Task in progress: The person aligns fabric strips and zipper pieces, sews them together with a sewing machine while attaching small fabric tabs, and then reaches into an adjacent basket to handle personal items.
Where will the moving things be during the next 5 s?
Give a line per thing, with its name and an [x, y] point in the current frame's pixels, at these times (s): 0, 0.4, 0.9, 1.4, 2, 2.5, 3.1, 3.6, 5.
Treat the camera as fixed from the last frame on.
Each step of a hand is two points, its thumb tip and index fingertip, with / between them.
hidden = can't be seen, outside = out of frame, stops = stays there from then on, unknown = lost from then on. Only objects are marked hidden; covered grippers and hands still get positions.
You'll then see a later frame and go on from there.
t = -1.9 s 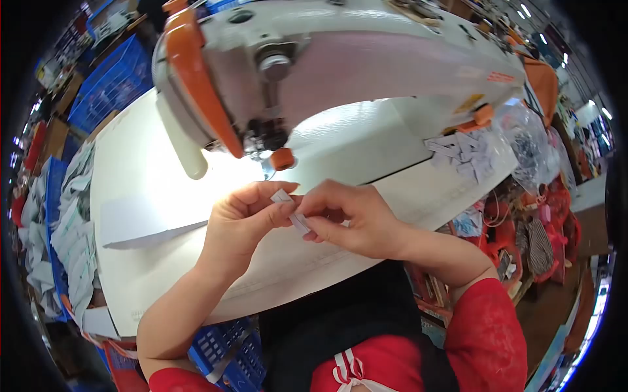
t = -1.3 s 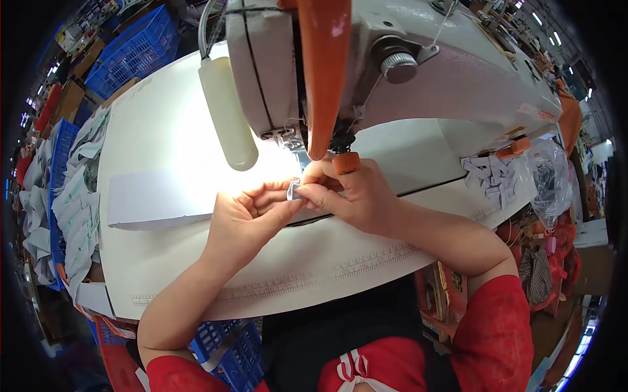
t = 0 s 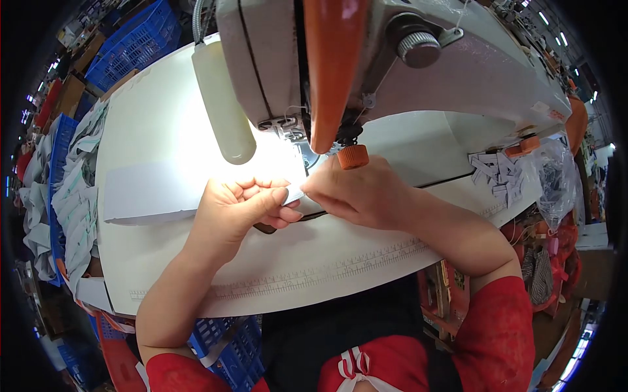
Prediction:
small white fabric tab: [294, 192] hidden hidden hidden [294, 158] stops
left hand: [284, 194]/[286, 189] [287, 196]/[286, 188] [274, 186]/[265, 182] [262, 174]/[267, 164] [275, 171]/[284, 160] [266, 167]/[286, 155] [262, 170]/[287, 158] [280, 174]/[281, 171] [275, 173]/[283, 165]
right hand: [317, 196]/[314, 191] [320, 196]/[306, 190] [350, 181]/[331, 173] [325, 166]/[331, 170] [321, 168]/[330, 177] [321, 165]/[327, 173] [315, 165]/[319, 176] [314, 169]/[318, 171] [318, 169]/[326, 173]

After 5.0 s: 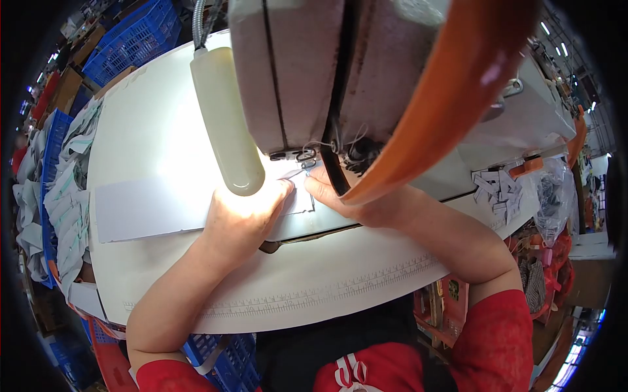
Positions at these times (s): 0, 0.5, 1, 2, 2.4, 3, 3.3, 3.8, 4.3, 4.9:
small white fabric tab: [297, 179] [297, 178] [299, 177] [300, 177] [299, 180] [301, 182] [300, 182] [302, 187] [303, 189] [301, 192]
left hand: [277, 190]/[286, 182] [282, 192]/[285, 191] [279, 188]/[286, 185] [277, 204]/[296, 196] [281, 212]/[290, 202] [282, 208]/[289, 196] [282, 205]/[289, 195] [285, 213]/[296, 197] [281, 217]/[293, 200] [280, 212]/[290, 198]
right hand: [322, 187]/[331, 192] [324, 190]/[336, 194] [324, 188]/[334, 193] [324, 188]/[336, 194] [333, 197]/[347, 205] [332, 191]/[344, 201] [325, 200]/[337, 211] [327, 207]/[342, 213] [330, 202]/[343, 206] [326, 206]/[318, 203]

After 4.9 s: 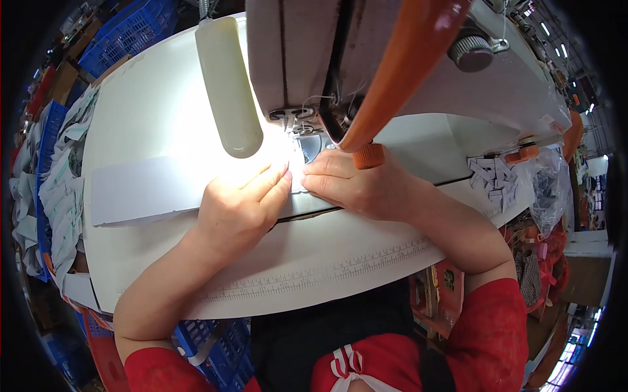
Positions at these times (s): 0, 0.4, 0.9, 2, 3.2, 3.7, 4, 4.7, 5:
small white fabric tab: [296, 170] [296, 170] [295, 168] hidden [294, 146] [295, 147] hidden hidden hidden
long pale gray fabric strip with green zipper: [185, 184] [184, 184] [183, 185] [179, 176] [180, 161] [170, 140] [196, 220] [248, 238] [288, 235]
left hand: [275, 190]/[286, 174] [275, 192]/[286, 177] [275, 196]/[284, 179] [276, 183]/[286, 159] [276, 166]/[279, 156] [260, 144]/[253, 131] [216, 187]/[216, 167] [236, 145]/[241, 126] [260, 196]/[286, 180]
right hand: [322, 184]/[314, 180] [311, 184]/[319, 186] [321, 190]/[311, 184] [323, 179]/[312, 174] [326, 166]/[318, 156] [324, 163]/[316, 151] [314, 203]/[299, 197] [311, 249]/[329, 239] [338, 208]/[366, 194]

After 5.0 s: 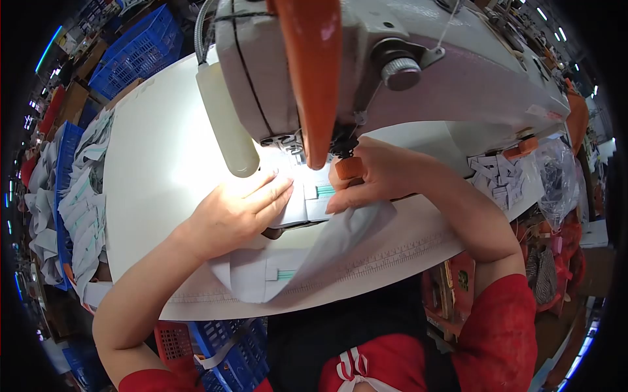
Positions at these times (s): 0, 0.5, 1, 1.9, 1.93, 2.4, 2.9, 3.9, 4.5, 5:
long pale gray fabric strip with green zipper: [294, 240] [304, 253] [305, 250] [309, 242] [309, 242] [311, 242] [311, 242] [313, 230] [312, 216] [299, 208]
left hand: [269, 207]/[291, 191] [288, 205]/[300, 187] [290, 199]/[296, 185] [279, 189]/[288, 169] [278, 189]/[288, 169] [288, 206]/[299, 187] [285, 208]/[296, 188] [281, 194]/[292, 172] [277, 181]/[283, 168] [254, 157]/[263, 143]
right hand: [337, 215]/[364, 201] [342, 196]/[319, 185] [347, 186]/[320, 180] [332, 187]/[314, 173] [331, 187]/[315, 173] [331, 193]/[318, 184] [329, 193]/[332, 192] [322, 184]/[320, 162] [339, 173]/[322, 162] [353, 169]/[332, 158]

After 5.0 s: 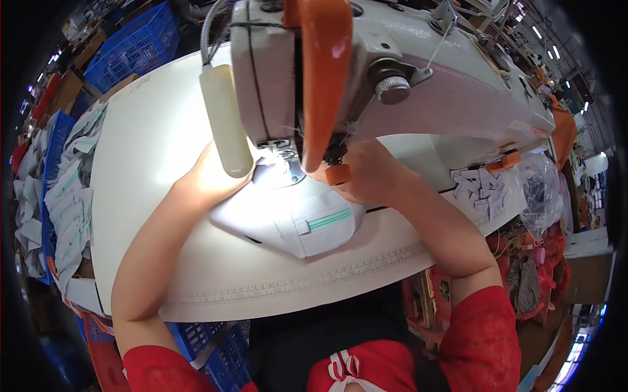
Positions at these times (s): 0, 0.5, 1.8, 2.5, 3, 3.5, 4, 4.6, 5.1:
long pale gray fabric strip with green zipper: [285, 214] [288, 195] [284, 181] [288, 171] [280, 164] [210, 140] [208, 132] [205, 136] [206, 50]
left hand: [244, 162]/[253, 148] [260, 213]/[263, 205] [267, 200]/[273, 186] [268, 207]/[281, 186] [266, 198]/[277, 179] [264, 191]/[276, 173] [256, 179]/[274, 165] [262, 175]/[262, 166] [241, 115]/[240, 88]
right hand: [339, 177]/[319, 167] [310, 226]/[298, 205] [321, 193]/[301, 177] [314, 182]/[302, 175] [324, 176]/[324, 180] [323, 170]/[324, 176] [329, 168]/[333, 175] [324, 171]/[324, 173] [322, 169]/[322, 168]

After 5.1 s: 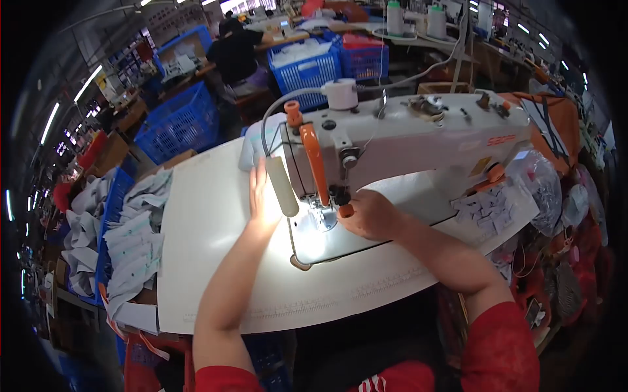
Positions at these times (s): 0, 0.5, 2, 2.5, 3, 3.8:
left hand: [287, 185]/[284, 166] [273, 257]/[267, 244] [228, 308]/[226, 292] unknown
right hand: [345, 216]/[344, 215] [377, 256]/[372, 244] [496, 267]/[495, 273] unknown

